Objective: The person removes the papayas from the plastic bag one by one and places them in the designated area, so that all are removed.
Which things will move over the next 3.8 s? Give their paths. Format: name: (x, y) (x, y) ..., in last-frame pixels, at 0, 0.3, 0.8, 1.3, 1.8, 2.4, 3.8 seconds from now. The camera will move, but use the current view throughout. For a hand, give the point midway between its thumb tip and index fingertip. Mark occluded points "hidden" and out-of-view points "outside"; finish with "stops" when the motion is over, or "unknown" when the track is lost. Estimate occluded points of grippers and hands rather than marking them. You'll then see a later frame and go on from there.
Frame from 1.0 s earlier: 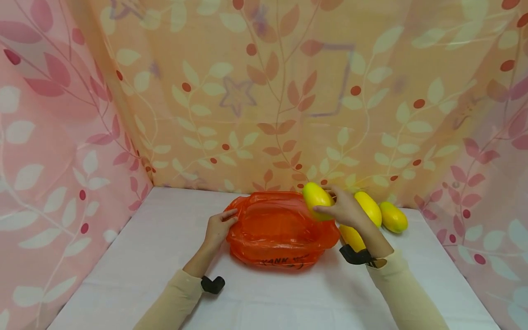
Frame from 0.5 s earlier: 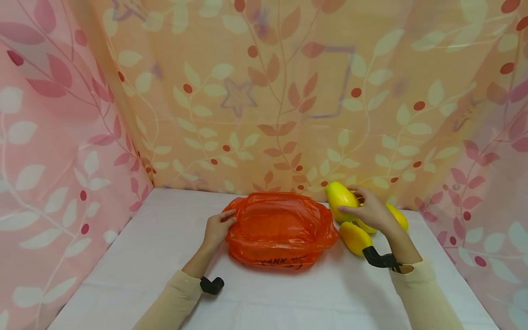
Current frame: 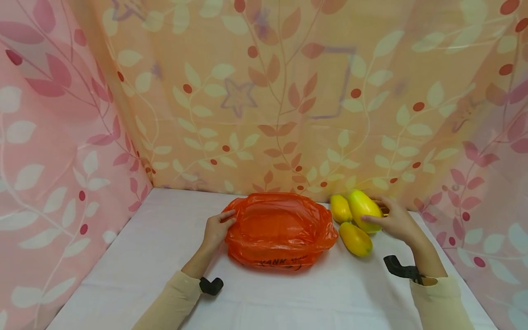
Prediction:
yellow papaya: (365, 210) (372, 215) (385, 227) (393, 240) (395, 250) stops
right hand: (365, 207) (374, 213) (386, 225) (394, 237) (394, 246) (394, 248) (393, 236)

